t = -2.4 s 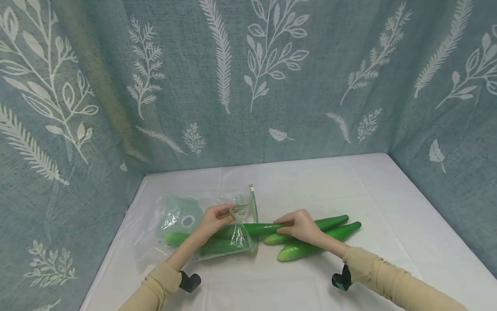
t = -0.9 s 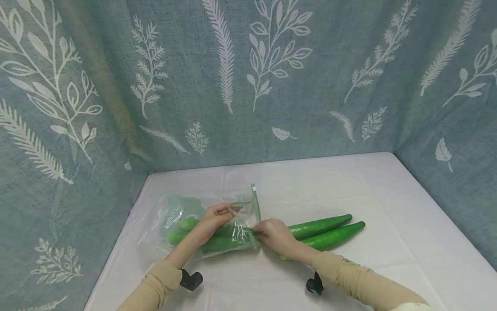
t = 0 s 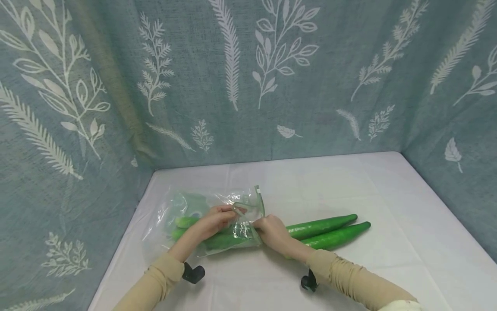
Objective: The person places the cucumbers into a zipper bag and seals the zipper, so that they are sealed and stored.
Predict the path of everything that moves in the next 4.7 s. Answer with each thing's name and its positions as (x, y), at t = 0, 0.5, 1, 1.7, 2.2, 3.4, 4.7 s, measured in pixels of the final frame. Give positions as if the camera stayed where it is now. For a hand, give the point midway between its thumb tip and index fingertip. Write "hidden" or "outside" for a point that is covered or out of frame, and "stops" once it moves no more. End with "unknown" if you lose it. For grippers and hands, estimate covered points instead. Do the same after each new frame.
right hand: (242, 226) (243, 229) (243, 229) (246, 230) (253, 230) (300, 214) (338, 212)

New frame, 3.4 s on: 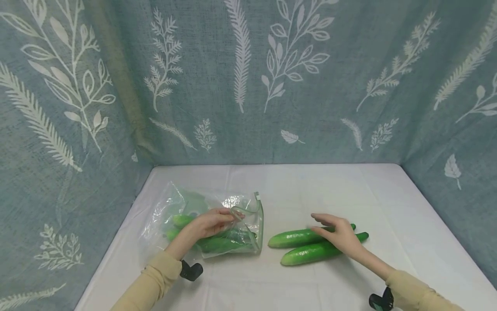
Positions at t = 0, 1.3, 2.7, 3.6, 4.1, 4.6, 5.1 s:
right hand: (300, 220) (338, 220) (334, 227) (335, 226) (335, 223) (334, 226) (337, 227)

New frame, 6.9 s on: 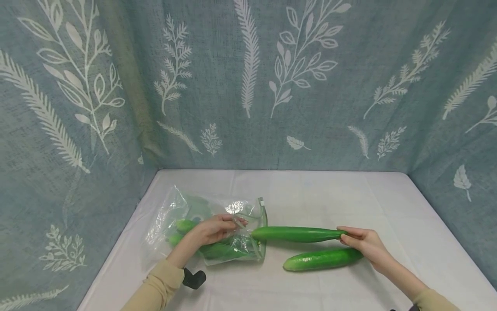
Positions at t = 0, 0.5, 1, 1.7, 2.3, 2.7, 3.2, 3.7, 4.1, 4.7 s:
green cucumber: (298, 234) (283, 233) (272, 233) (256, 232) (246, 229) (239, 226) (232, 224) (226, 223) stops
right hand: (326, 229) (311, 230) (298, 235) (280, 235) (270, 232) (262, 231) (253, 228) (247, 230) stops

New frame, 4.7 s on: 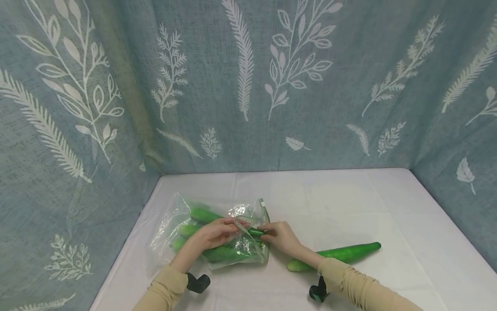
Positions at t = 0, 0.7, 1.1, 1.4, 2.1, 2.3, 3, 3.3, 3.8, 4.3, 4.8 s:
right hand: (249, 231) (253, 232) (256, 234) (260, 235) (271, 238) (276, 238) (300, 236) (315, 232) (334, 233) (352, 233) (358, 244)

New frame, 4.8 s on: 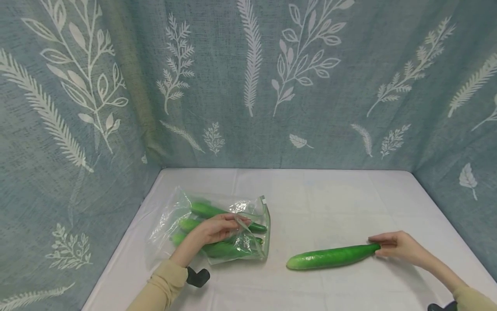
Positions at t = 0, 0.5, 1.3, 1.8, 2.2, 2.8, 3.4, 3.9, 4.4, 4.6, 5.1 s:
green cucumber: (333, 257) (334, 257) (333, 257) (333, 257) (332, 249) (329, 238) (320, 232) (310, 229) (297, 224) (290, 226) (272, 223)
right hand: (358, 244) (357, 246) (358, 246) (358, 245) (360, 240) (357, 236) (348, 232) (337, 231) (327, 228) (319, 228) (302, 226)

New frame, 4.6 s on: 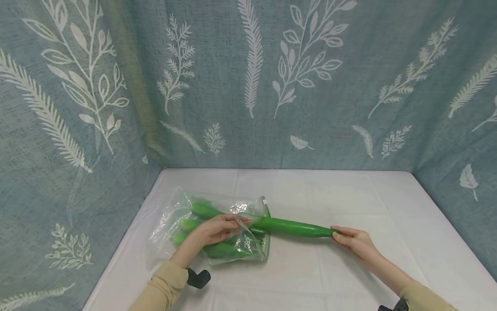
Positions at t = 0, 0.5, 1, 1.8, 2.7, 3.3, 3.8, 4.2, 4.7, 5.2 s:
green cucumber: (290, 227) (272, 224) (261, 223) (250, 217) (236, 212) (232, 210) (230, 209) (234, 211) stops
left hand: (236, 220) (236, 220) (236, 219) (236, 220) (236, 219) (237, 219) (236, 219) (236, 221) (247, 222) (249, 198)
right hand: (319, 229) (302, 227) (290, 226) (277, 221) (258, 218) (254, 218) (253, 218) (257, 219) (264, 221) (262, 260)

